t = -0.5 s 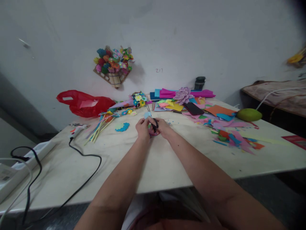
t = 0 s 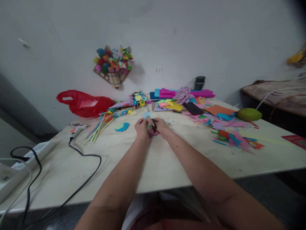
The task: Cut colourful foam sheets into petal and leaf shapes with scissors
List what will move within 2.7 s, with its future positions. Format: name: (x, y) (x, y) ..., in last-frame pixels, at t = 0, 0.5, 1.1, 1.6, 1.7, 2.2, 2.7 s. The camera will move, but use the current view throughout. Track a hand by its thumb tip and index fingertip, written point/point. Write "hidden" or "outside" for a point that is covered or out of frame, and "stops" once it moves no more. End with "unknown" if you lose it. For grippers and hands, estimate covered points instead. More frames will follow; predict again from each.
black-handled scissors: (152, 120) (152, 120) (155, 119) (162, 114) (162, 114) (161, 116) (160, 116)
light blue foam piece: (147, 116) (146, 116) (145, 117) (151, 121) (153, 122) (153, 123) (149, 121)
right hand: (147, 120)/(150, 124) (146, 121)/(150, 124) (150, 122)/(152, 121) (155, 115)/(158, 114) (155, 116)/(158, 114) (157, 120)/(157, 115) (154, 118)/(157, 117)

